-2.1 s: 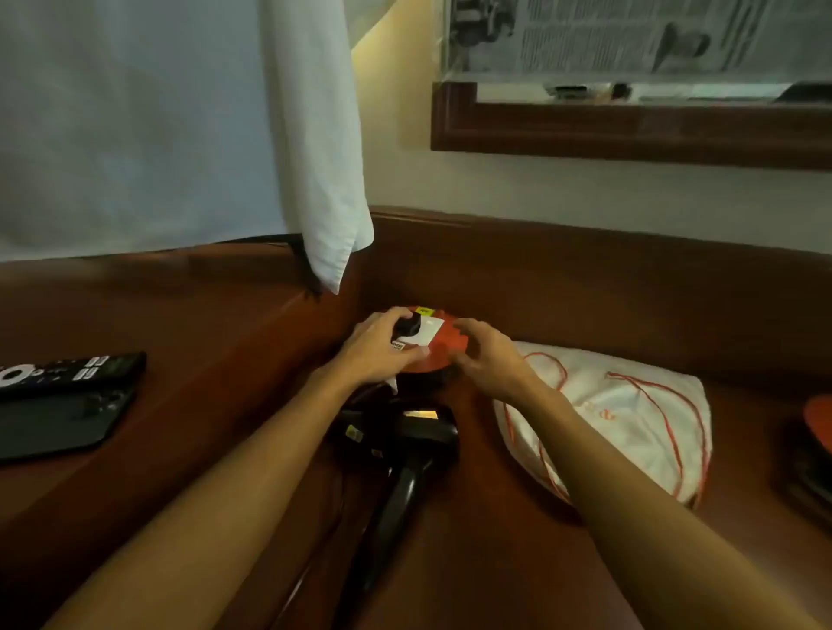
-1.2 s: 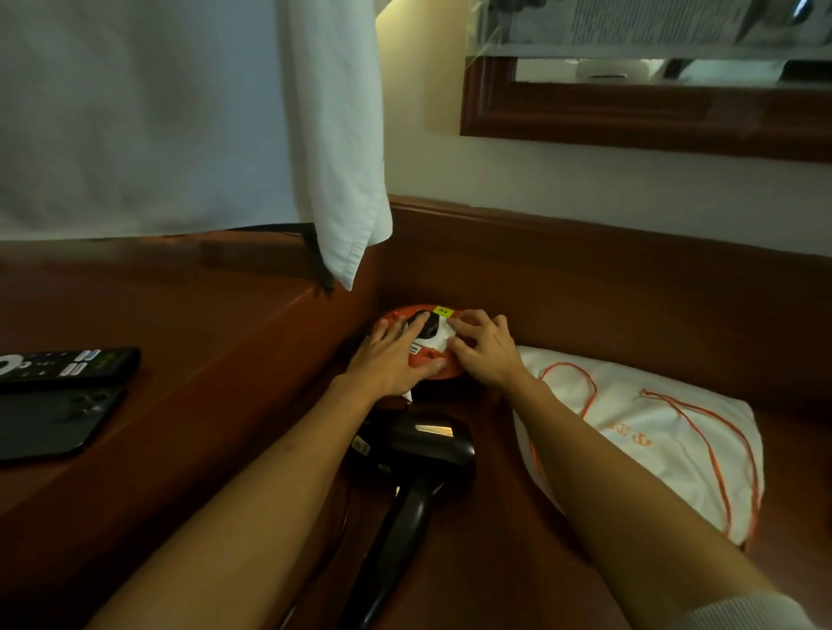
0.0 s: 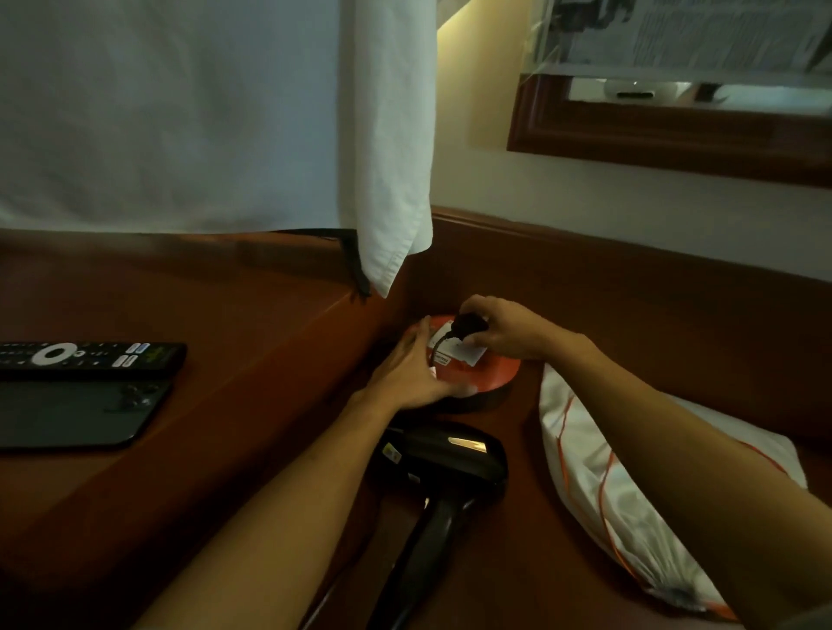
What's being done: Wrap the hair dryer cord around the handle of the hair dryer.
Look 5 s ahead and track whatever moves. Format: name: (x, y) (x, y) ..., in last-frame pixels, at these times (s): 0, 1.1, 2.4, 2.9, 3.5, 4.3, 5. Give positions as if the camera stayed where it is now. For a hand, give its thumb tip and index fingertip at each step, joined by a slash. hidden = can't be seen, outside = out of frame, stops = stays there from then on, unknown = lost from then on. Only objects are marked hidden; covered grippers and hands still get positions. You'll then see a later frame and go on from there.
black hair dryer: (442, 483) (437, 471) (748, 511) (736, 476) (596, 504) (517, 590) (494, 607)
black power cord with plug: (358, 552) outside outside outside outside outside outside
left hand: (476, 394)/(429, 315) (464, 601)/(423, 525) outside outside outside outside outside/(633, 621)
right hand: (468, 338)/(460, 312) (580, 622)/(577, 590) outside/(746, 580) outside/(798, 597) outside/(676, 596) outside outside

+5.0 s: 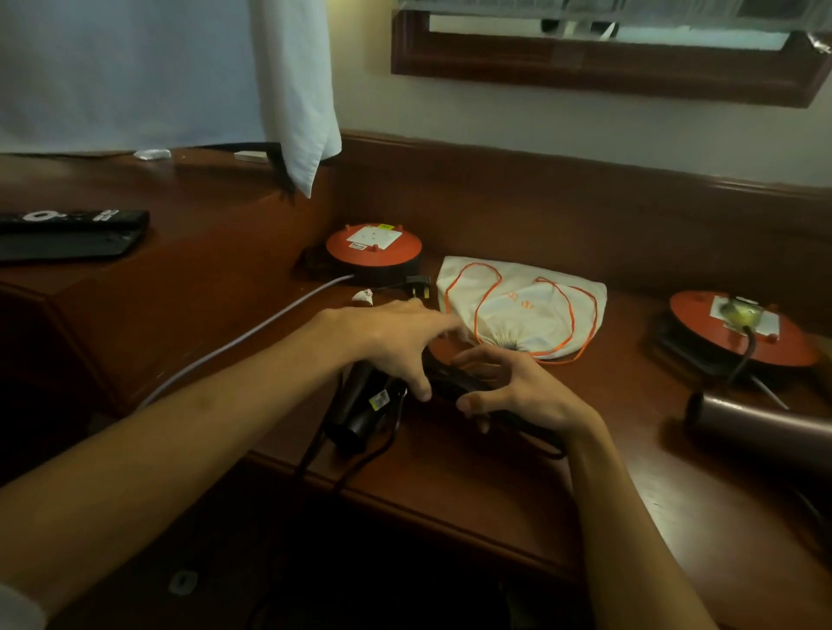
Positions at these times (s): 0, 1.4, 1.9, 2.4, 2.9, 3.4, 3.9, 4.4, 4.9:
black hair dryer: (397, 383) (413, 397) (397, 367) (403, 365) (415, 402) (437, 426) (441, 422) (440, 429) (446, 414)
black power cord with plug: (370, 455) (366, 483) (426, 432) (484, 399) (582, 494) (580, 413) (588, 442) (552, 469) (678, 515)
left hand: (435, 398)/(464, 340) (464, 384)/(452, 375) (433, 347)/(437, 346) (435, 341)/(443, 338) (455, 392)/(468, 373) (489, 438)/(491, 373) (495, 421)/(501, 382) (501, 436)/(501, 392) (501, 408)/(485, 372)
right hand: (462, 403)/(455, 365) (516, 371)/(535, 372) (416, 383)/(403, 400) (483, 400)/(489, 430) (536, 402)/(519, 395) (498, 373)/(530, 377) (583, 387)/(570, 401) (518, 401)/(505, 413) (582, 396)/(589, 414)

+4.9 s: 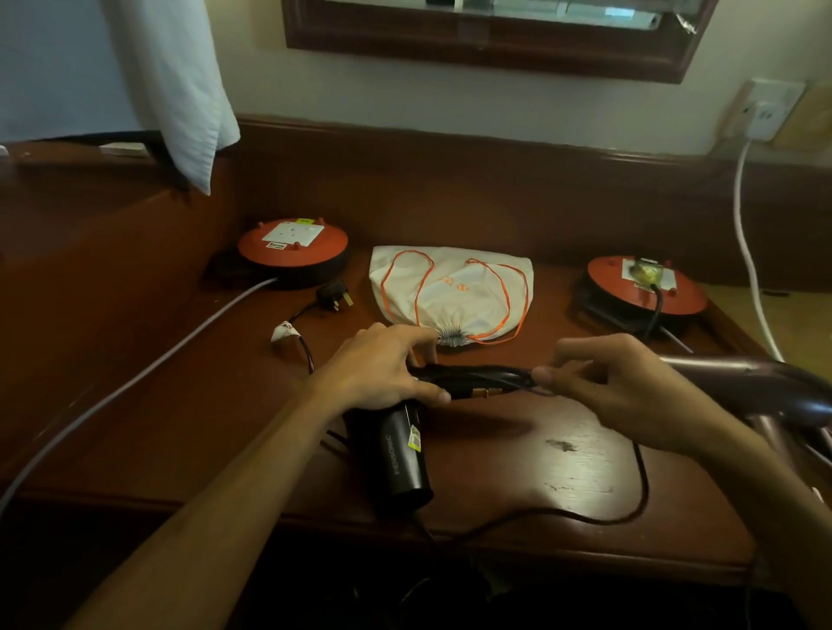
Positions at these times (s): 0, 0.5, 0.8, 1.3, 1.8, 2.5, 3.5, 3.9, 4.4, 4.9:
black hair dryer: (403, 416) (395, 409) (386, 414) (376, 411) (375, 428) (399, 442) (391, 423) (376, 413) (377, 425) (388, 440)
black power cord with plug: (637, 474) (462, 447) (467, 446) (434, 434) (520, 488) (534, 399) (587, 481) (430, 437) (531, 486) (524, 431)
left hand: (459, 399)/(437, 365) (450, 393)/(439, 362) (431, 405)/(440, 365) (414, 397)/(427, 366) (413, 412)/(424, 383) (457, 439)/(456, 368) (451, 414)/(447, 374) (430, 379)/(431, 361) (438, 391)/(438, 377) (460, 433)/(441, 385)
right hand: (538, 377)/(547, 393) (476, 462)/(479, 478) (486, 453)/(429, 393) (465, 443)/(414, 415) (455, 394)/(477, 399) (465, 370)/(470, 384) (532, 396)/(545, 420) (461, 449)/(426, 428) (474, 401)/(492, 409) (442, 381)/(471, 371)

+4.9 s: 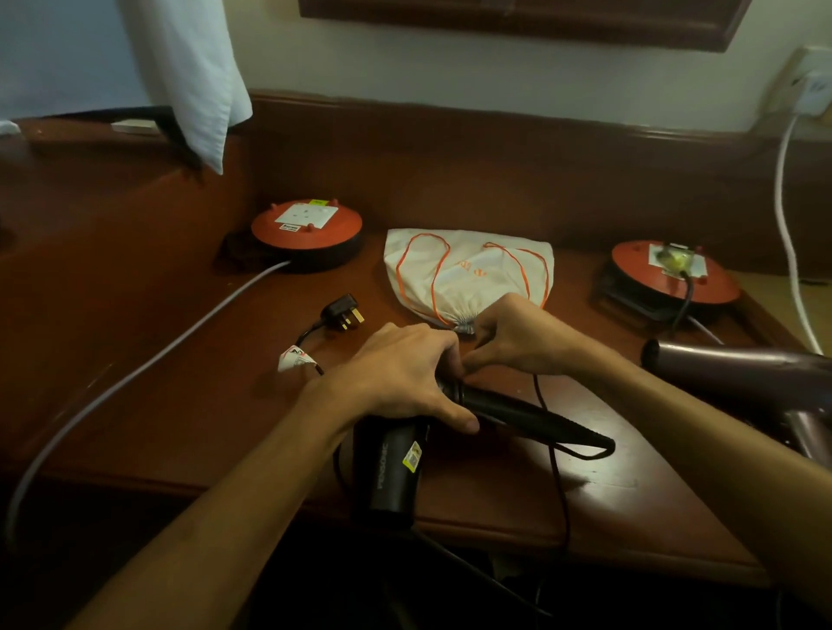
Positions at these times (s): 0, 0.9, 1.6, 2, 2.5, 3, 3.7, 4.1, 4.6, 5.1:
black hair dryer: (406, 429) (415, 430) (395, 411) (384, 410) (386, 429) (390, 433) (394, 411) (384, 412) (388, 436) (392, 443)
black power cord with plug: (546, 422) (576, 416) (482, 427) (465, 411) (548, 384) (548, 389) (528, 447) (457, 420) (576, 452) (568, 379)
left hand: (480, 424)/(460, 373) (492, 422)/(474, 386) (458, 387)/(461, 356) (442, 385)/(448, 360) (463, 408)/(453, 350) (464, 389)/(462, 354) (451, 361)/(456, 342) (455, 370)/(454, 349) (461, 415)/(463, 370) (474, 421)/(460, 363)
right hand: (460, 369)/(491, 359) (462, 357)/(465, 364) (507, 435)/(468, 422) (481, 416)/(460, 412) (461, 348)/(479, 366) (503, 355)/(532, 381) (480, 410)/(468, 422) (463, 430)/(441, 427) (477, 410)/(489, 416) (487, 368)/(474, 378)

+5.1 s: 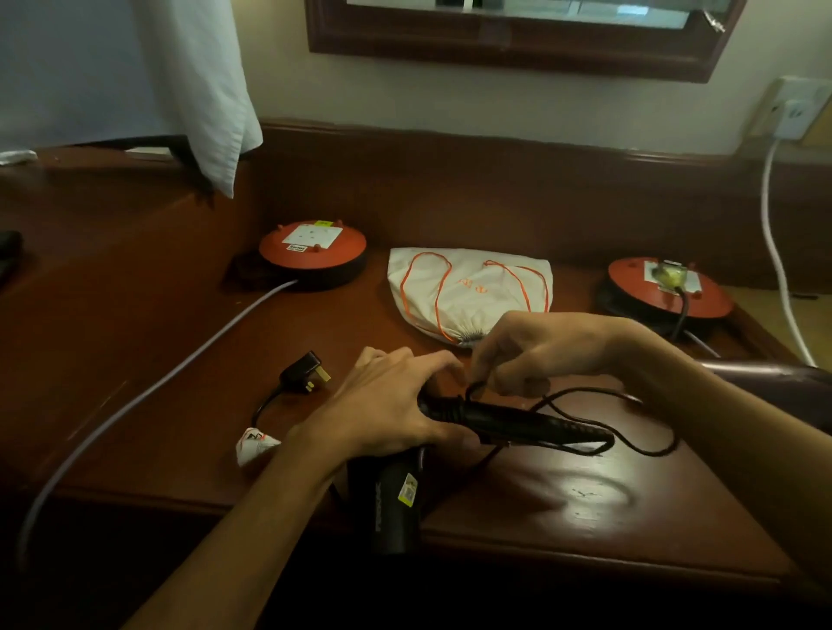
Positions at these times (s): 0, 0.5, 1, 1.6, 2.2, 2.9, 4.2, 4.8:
black hair dryer: (403, 457) (403, 458) (387, 427) (393, 437) (383, 474) (422, 447) (381, 510) (385, 471)
black power cord with plug: (572, 392) (580, 407) (475, 462) (498, 479) (505, 522) (506, 513) (495, 450) (501, 441)
left hand: (483, 435)/(467, 378) (486, 426)/(487, 388) (456, 385)/(461, 361) (473, 390)/(468, 374) (465, 484)/(464, 413) (484, 427)/(494, 375) (466, 524)/(498, 431) (467, 468)/(471, 388)
right hand: (493, 382)/(481, 393) (487, 383)/(495, 400) (478, 519)/(440, 480) (532, 480)/(498, 445) (559, 538)/(563, 487) (527, 588)/(503, 555) (506, 440)/(504, 452) (490, 371)/(504, 385)

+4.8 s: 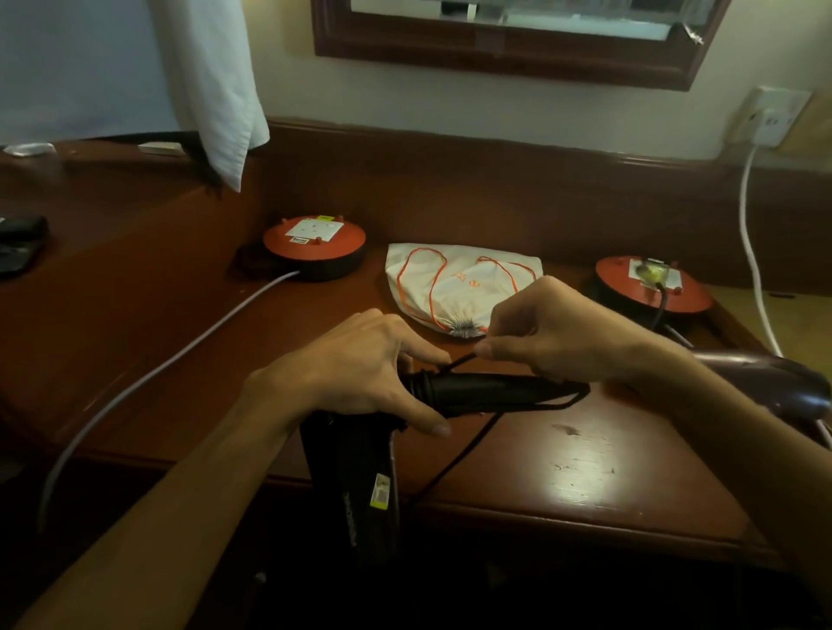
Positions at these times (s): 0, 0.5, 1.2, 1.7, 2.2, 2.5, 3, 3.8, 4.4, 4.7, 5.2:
black hair dryer: (377, 435) (384, 425) (438, 412) (460, 413) (436, 414) (422, 449) (405, 461) (401, 448) (342, 363) (380, 370) (400, 379)
black power cord with plug: (481, 409) (506, 378) (513, 399) (505, 395) (511, 426) (534, 436) (498, 422) (509, 396) (579, 255) (543, 347) (510, 402)
left hand: (449, 431)/(457, 365) (463, 430)/(469, 358) (479, 399)/(483, 355) (494, 358)/(484, 327) (468, 367)/(453, 345) (493, 433)/(481, 386) (488, 440)/(501, 385) (491, 426)/(488, 379) (471, 341)/(471, 260) (464, 337)/(482, 290) (477, 352)/(489, 316)
right hand: (473, 347)/(485, 360) (519, 362)/(521, 368) (543, 422)/(496, 384) (528, 420)/(500, 378) (544, 453)/(547, 480) (510, 378)/(521, 387) (498, 385)/(485, 399) (498, 378)/(520, 392) (574, 229)/(553, 241) (561, 348)/(498, 320) (517, 418)/(495, 431)

